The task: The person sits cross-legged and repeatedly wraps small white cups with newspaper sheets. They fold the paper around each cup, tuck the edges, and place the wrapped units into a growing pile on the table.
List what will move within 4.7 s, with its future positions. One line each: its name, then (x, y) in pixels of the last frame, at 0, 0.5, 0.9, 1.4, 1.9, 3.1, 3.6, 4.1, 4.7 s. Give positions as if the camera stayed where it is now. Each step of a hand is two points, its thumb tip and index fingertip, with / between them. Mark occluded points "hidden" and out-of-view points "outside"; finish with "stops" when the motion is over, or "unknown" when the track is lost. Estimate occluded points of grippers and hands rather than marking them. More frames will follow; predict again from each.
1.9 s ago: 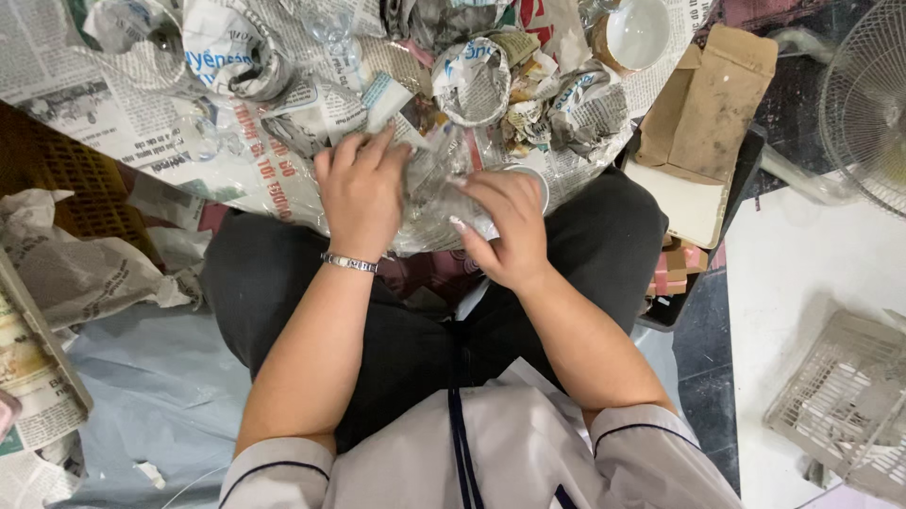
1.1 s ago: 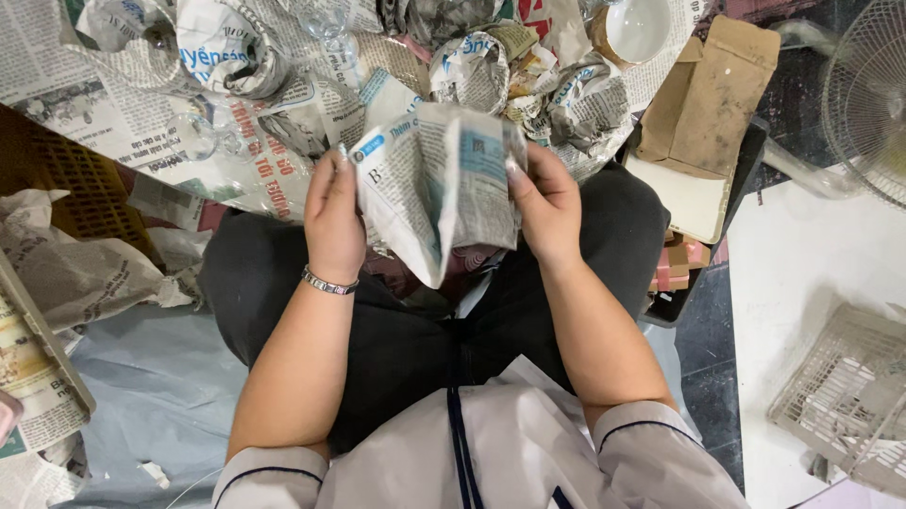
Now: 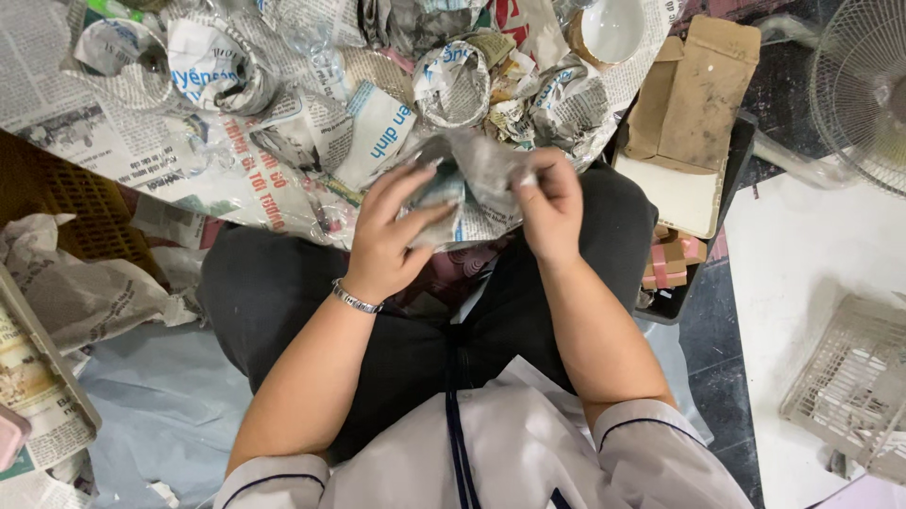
newspaper sheet with blue panel and photo: (464, 184) (425, 164) (404, 166) (493, 256) (572, 360) (586, 336) (580, 325) (551, 286) (568, 372)
white cup with tan outside: (607, 31) (607, 31) (607, 31) (607, 31) hidden hidden (601, 41) (631, 418) (605, 398)
left hand: (438, 230)/(453, 199) (461, 268)/(477, 239) (372, 200)/(379, 177) (500, 351)/(514, 324) (541, 444)/(575, 440) (584, 403)/(618, 348) (587, 396)/(620, 344) (593, 365)/(616, 323) (581, 431)/(589, 349)
right hand: (520, 177)/(521, 170) (638, 61)/(659, 43) (631, 34)/(643, 32) (524, 323)/(523, 313) (628, 362)/(642, 363) unknown

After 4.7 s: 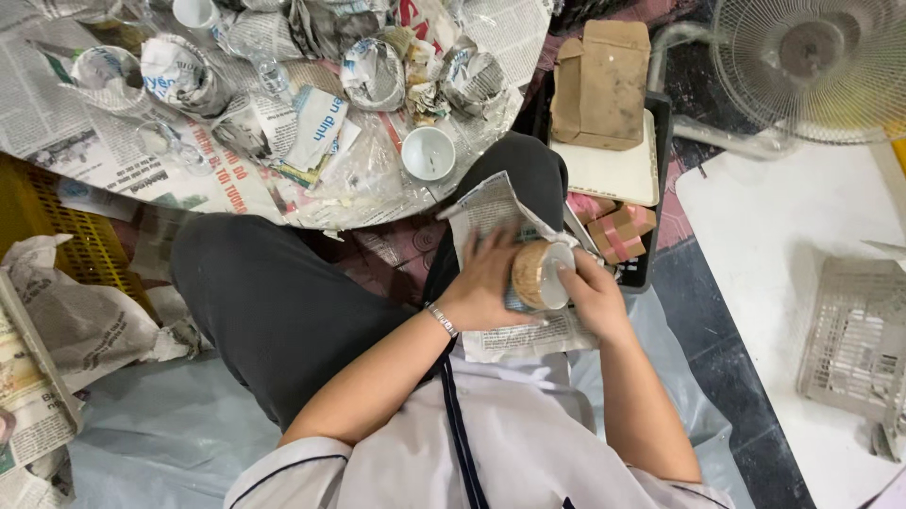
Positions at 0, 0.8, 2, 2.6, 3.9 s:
newspaper sheet with blue panel and photo: (512, 269) (527, 284) (489, 208) (501, 210) (511, 218)
white cup with tan outside: (542, 274) (513, 255) (500, 231) hidden hidden
left hand: (535, 325)/(528, 244) (507, 290)/(499, 220) (469, 289)/(467, 279) (504, 253)/(495, 236) (472, 200)/(487, 175)
right hand: (562, 269)/(556, 260) (551, 323)/(552, 307) (509, 267)/(519, 260) (496, 274)/(519, 260) (500, 269)/(503, 239)

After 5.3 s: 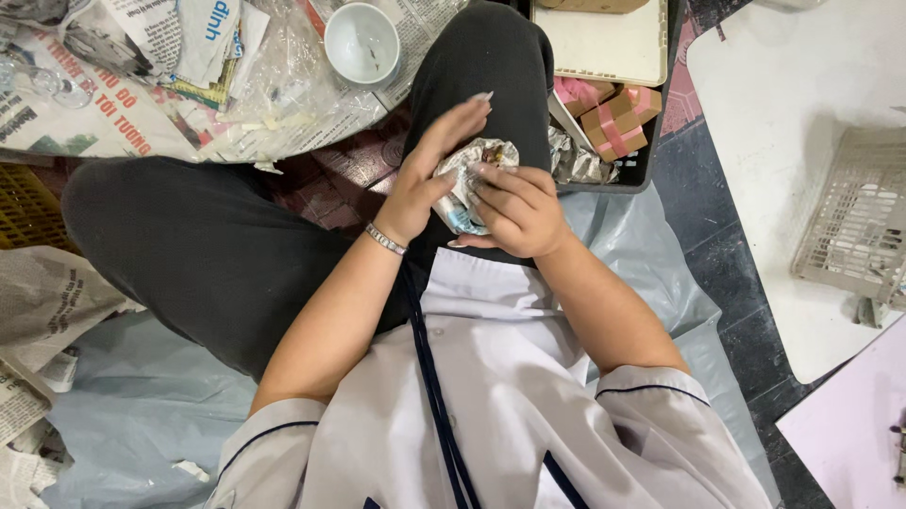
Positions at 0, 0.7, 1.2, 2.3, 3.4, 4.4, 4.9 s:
newspaper sheet with blue panel and photo: (470, 184) (447, 219) (454, 227) (456, 206) (431, 214) (345, 129) outside
left hand: (453, 176)/(474, 104) (464, 178)/(490, 172) (455, 174)/(483, 171) (395, 189)/(429, 143) (387, 217)/(408, 172) (303, 135)/(285, 149) (174, 62)/outside
right hand: (452, 234)/(478, 202) (457, 253)/(465, 230) (449, 266)/(457, 227) (448, 238)/(468, 156) (453, 236)/(448, 175) (340, 77)/(321, 83) outside

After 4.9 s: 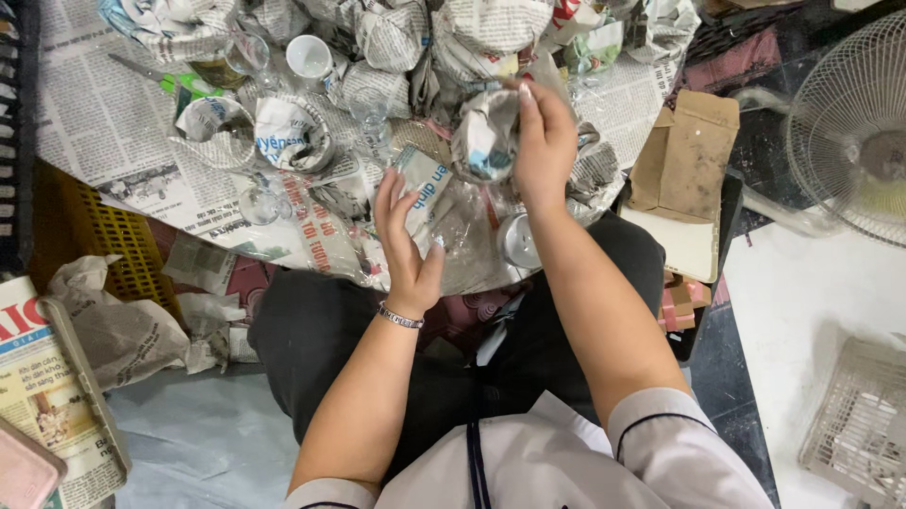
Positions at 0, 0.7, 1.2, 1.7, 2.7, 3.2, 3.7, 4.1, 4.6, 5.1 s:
newspaper sheet with blue panel and photo: (490, 136) (472, 141) (487, 141) stops
newspaper sheet with pale blue column: (422, 181) (422, 181) (413, 177) (388, 172) (505, 180) (464, 226) (458, 234) (476, 219) (446, 246) (511, 213)
folded newspaper piece with blue headline: hidden hidden (436, 202) (422, 190) (395, 175) (402, 159) stops
left hand: (442, 239)/(416, 191) (436, 211)/(427, 185) (422, 206)/(402, 183) (383, 198)/(396, 208) (388, 210)/(330, 205) (449, 224)/(445, 225) (452, 234)/(433, 220) (435, 231)/(429, 243) (414, 246)/(427, 228) (432, 254)/(447, 245)
right hand: (524, 97)/(511, 86) (490, 107)/(501, 93) (567, 196)/(576, 177) (543, 212)/(542, 202) (517, 190)/(509, 191) (479, 226)/(494, 219) (485, 223)/(479, 211) (517, 194)/(507, 197) (475, 279)/(465, 214) (578, 186)/(591, 151)

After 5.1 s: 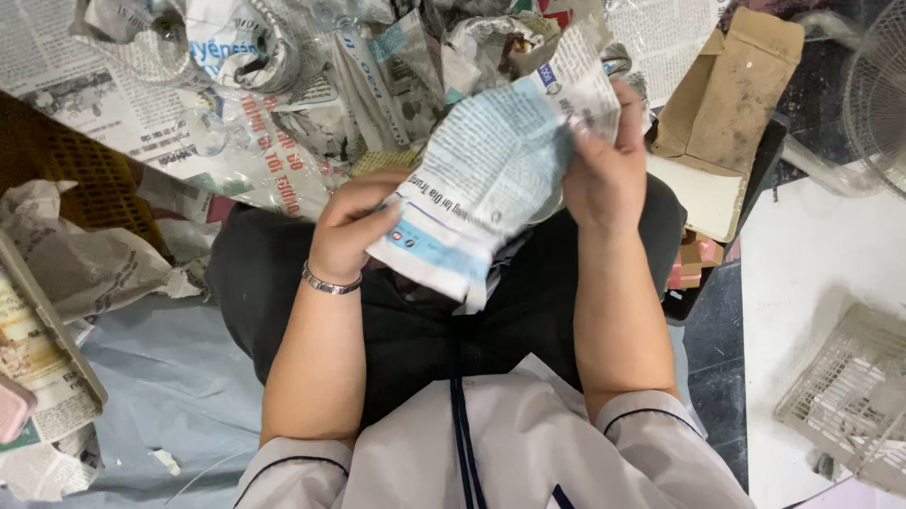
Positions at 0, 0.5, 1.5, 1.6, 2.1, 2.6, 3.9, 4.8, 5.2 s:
newspaper sheet with pale blue column: (495, 163) (519, 132) (563, 492) outside (607, 314) (610, 316) (529, 290) (554, 309) (565, 298)
small clear stemmed glass: (201, 122) (201, 122) (272, 239) (334, 275) (640, 501) (588, 399) hidden hidden hidden
left hand: (396, 211)/(416, 200) (411, 207)/(401, 198) (279, 246)/(263, 261) (329, 285)/(313, 292) outside/(549, 476) (570, 411)/(547, 389) (550, 337)/(556, 314) (552, 347)/(562, 328) (558, 323)/(575, 287)
right hand: (580, 133)/(602, 87) (622, 99)/(704, 47) (658, 477)/(683, 466) (698, 492)/(732, 483) (666, 281)/(702, 282) (677, 281)/(723, 276) (576, 377)/(573, 352) (608, 351)/(607, 345) (593, 364)/(604, 355)

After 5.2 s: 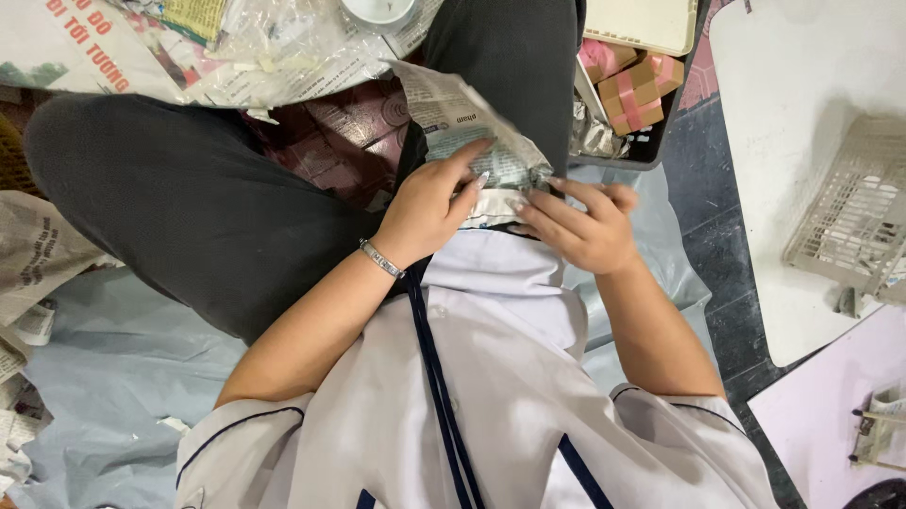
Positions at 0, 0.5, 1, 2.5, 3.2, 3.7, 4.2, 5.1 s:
newspaper sheet with pale blue column: (474, 153) (511, 170) (467, 166) (480, 166) (479, 143) (471, 143) (428, 150) (453, 272)
left hand: (476, 187)/(484, 140) (486, 220)/(488, 188) (483, 206)/(482, 180) (466, 201)/(469, 171) (469, 182)/(470, 149) (464, 174)/(460, 136) (446, 168)/(435, 162) (484, 295)/(461, 268)
right hand: (520, 224)/(524, 206) (532, 195)/(546, 147) (522, 209)/(523, 181) (517, 209)/(514, 171) (517, 185)/(509, 147) (499, 178)/(482, 112) (471, 197)/(490, 162) (456, 322)/(478, 293)

